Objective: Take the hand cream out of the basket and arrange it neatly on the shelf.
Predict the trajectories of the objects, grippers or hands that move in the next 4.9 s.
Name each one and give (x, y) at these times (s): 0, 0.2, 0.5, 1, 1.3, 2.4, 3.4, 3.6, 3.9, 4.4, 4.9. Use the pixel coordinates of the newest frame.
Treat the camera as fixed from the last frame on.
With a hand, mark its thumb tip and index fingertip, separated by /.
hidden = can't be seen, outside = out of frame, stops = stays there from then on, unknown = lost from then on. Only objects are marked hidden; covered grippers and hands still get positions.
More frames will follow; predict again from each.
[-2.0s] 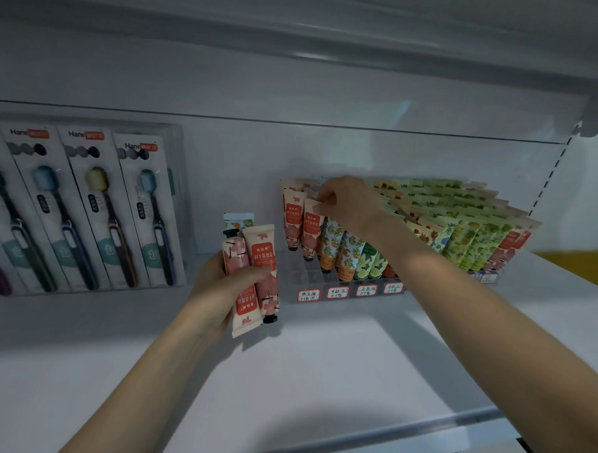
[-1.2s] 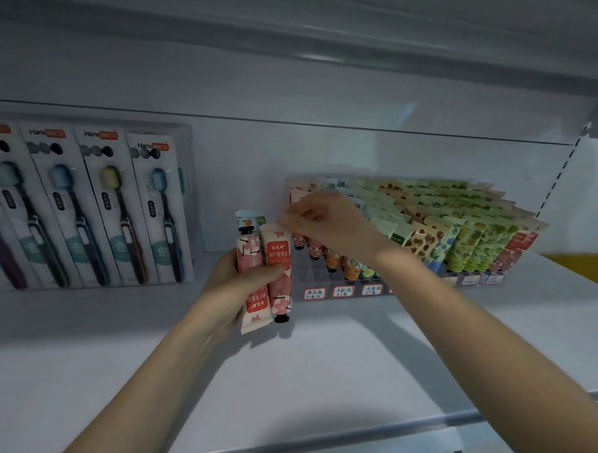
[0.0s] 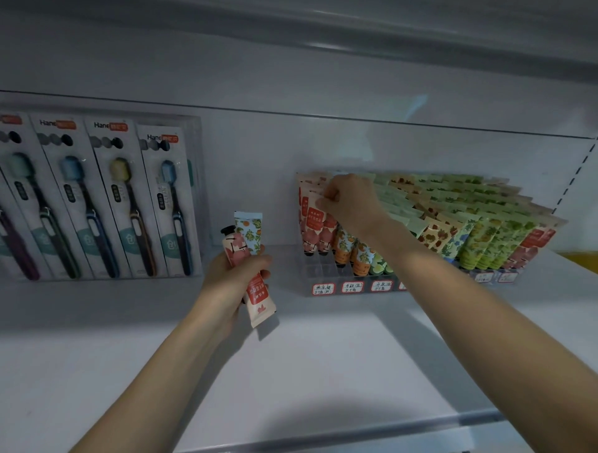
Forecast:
pink hand cream tube: (249, 276) (250, 278) (253, 279) (249, 279) (250, 280) (254, 270) (271, 286) (274, 285) (277, 286) (301, 237) (334, 224)
light blue and orange hand cream tube: (249, 235) (252, 236) (256, 238) (254, 238) (254, 238) (346, 231) (351, 245) (352, 245) (352, 246) (359, 258) (359, 258)
left hand: (270, 259)/(267, 249) (272, 260)/(269, 249) (276, 262)/(272, 252) (271, 262)/(269, 252) (272, 262)/(269, 251) (284, 255)/(283, 245) (280, 246)/(284, 263) (285, 245)/(282, 263) (281, 246)/(287, 253) (302, 244)/(298, 236) (316, 325)/(288, 313)
right hand: (324, 197)/(329, 203) (321, 195)/(326, 198) (313, 194)/(315, 189) (314, 198)/(320, 195) (312, 195)/(318, 193) (350, 192)/(355, 201) (352, 213)/(372, 226) (352, 214)/(370, 229) (352, 210)/(361, 210) (330, 229)/(327, 242) (341, 198)/(348, 206)

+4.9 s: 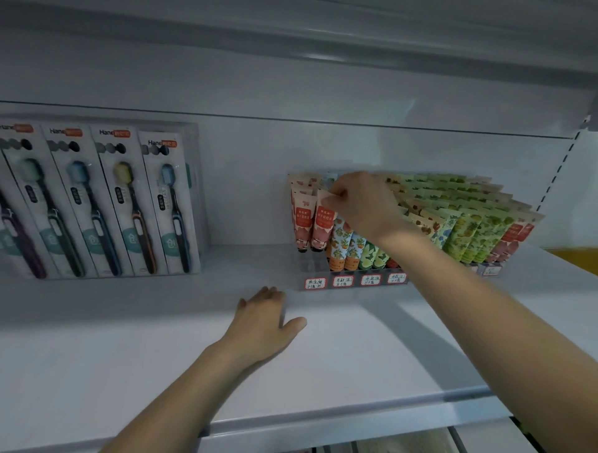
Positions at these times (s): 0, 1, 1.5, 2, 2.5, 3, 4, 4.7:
pink hand cream tube: (323, 221) (323, 230) (322, 230) (323, 230) (322, 242) stops
left hand: (307, 315)/(282, 307) (301, 322)/(285, 302) (302, 320)/(284, 299) (296, 299)/(282, 302) (290, 341)/(274, 331) outside outside (278, 450)/outside
right hand: (329, 196)/(336, 204) (329, 202)/(335, 207) (324, 196)/(330, 195) (327, 193)/(334, 204) (321, 263)/(322, 266) outside/(332, 441) (309, 452)/(299, 439) outside

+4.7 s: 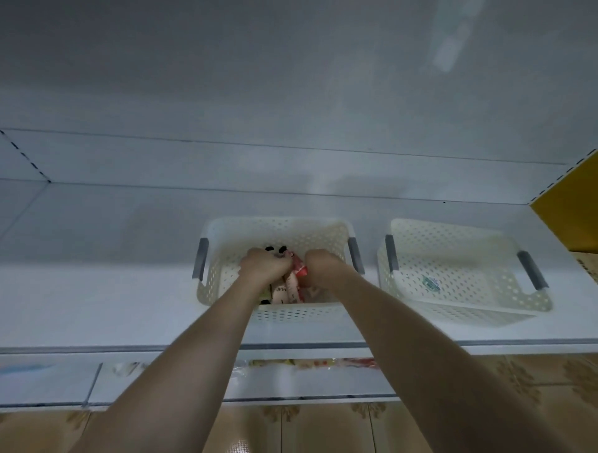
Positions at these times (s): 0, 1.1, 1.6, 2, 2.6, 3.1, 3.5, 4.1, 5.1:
pink hand cream tube: (300, 269) (327, 228) hidden hidden hidden hidden hidden hidden hidden
pink hand cream tube: (292, 283) (254, 282) hidden hidden hidden hidden hidden hidden hidden
pink hand cream tube: (278, 285) (233, 225) hidden hidden hidden hidden hidden hidden hidden
yellow-green hand cream tube: (266, 292) (245, 210) hidden hidden hidden hidden hidden hidden hidden
left hand: (291, 257)/(279, 268) (259, 243)/(248, 232) unknown
right hand: (302, 273)/(309, 279) (324, 232)/(332, 222) unknown

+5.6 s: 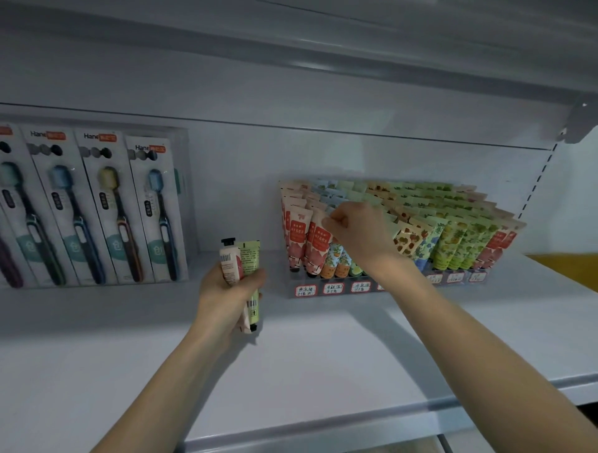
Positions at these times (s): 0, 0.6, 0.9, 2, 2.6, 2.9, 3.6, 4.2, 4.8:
pink hand cream tube: (235, 278) (240, 281) (241, 282) (251, 277) (270, 289) (321, 288) (396, 280) (399, 278) (418, 288)
yellow-green hand cream tube: (251, 282) (259, 283) (262, 284) (282, 290) (316, 281) (442, 290) (537, 188) (495, 201) (477, 237)
left hand: (262, 271)/(257, 266) (272, 274)/(262, 264) (274, 276)/(263, 264) (289, 269)/(291, 258) (307, 286)/(302, 278) (358, 280)/(344, 279) (404, 251)/(398, 264) (404, 250)/(405, 261) (419, 261)/(424, 268)
right hand: (329, 214)/(333, 225) (323, 221)/(328, 230) (320, 223)/(326, 229) (285, 231)/(279, 225) (331, 246)/(333, 245) (432, 250)/(436, 254) (507, 157)/(499, 171) (459, 166)/(458, 174) (444, 209)/(443, 212)

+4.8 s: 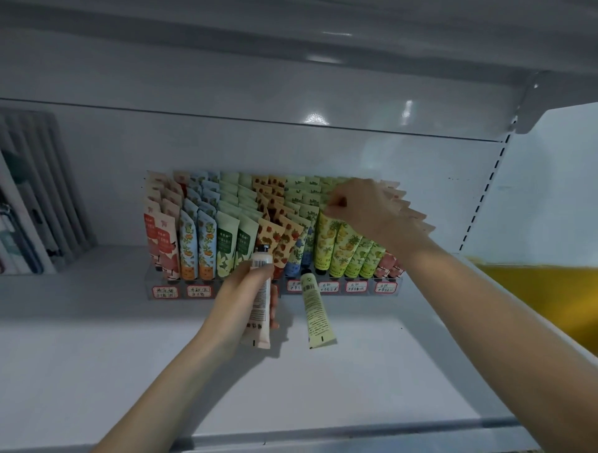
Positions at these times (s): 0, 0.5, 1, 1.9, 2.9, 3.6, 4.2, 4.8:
pink hand cream tube: (260, 297) (256, 297) (254, 297) (253, 296) (247, 296) (227, 299) stops
yellow-green hand cream tube: (326, 239) (328, 247) (328, 247) (306, 267) stops
pale green and blue hand cream tube: (316, 310) (316, 310) (316, 310) (316, 310) (316, 310) (318, 281) (318, 238) (310, 246)
left hand: (270, 265)/(272, 274) (266, 265)/(267, 273) (265, 265)/(265, 274) (264, 265)/(264, 275) (255, 268)/(259, 272) (232, 270)/(235, 273) (236, 271)/(238, 275) (234, 274)/(239, 278)
right hand: (333, 207)/(337, 209) (329, 207)/(337, 220) (322, 216)/(331, 220) (352, 203)/(348, 210) (326, 243)/(317, 244) (316, 282)/(315, 271) (320, 244)/(328, 251) (312, 245)/(317, 239)

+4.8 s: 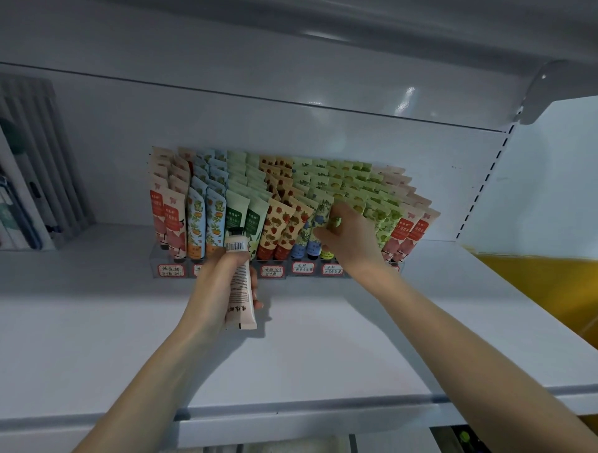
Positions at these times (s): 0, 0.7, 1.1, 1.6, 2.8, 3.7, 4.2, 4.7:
pink hand cream tube: (240, 280) (241, 281) (241, 281) (242, 281) (243, 282) (284, 267) stops
left hand: (244, 253)/(249, 256) (247, 254)/(252, 256) (247, 254)/(252, 258) (247, 254)/(253, 257) (248, 253)/(253, 255) (299, 240)/(302, 234) (293, 237)/(295, 228) (294, 245)/(295, 239)
right hand: (320, 227)/(325, 221) (320, 220)/(323, 225) (322, 211)/(327, 212) (325, 200)/(324, 204) (326, 194)/(328, 209) (332, 190)/(327, 203) stops

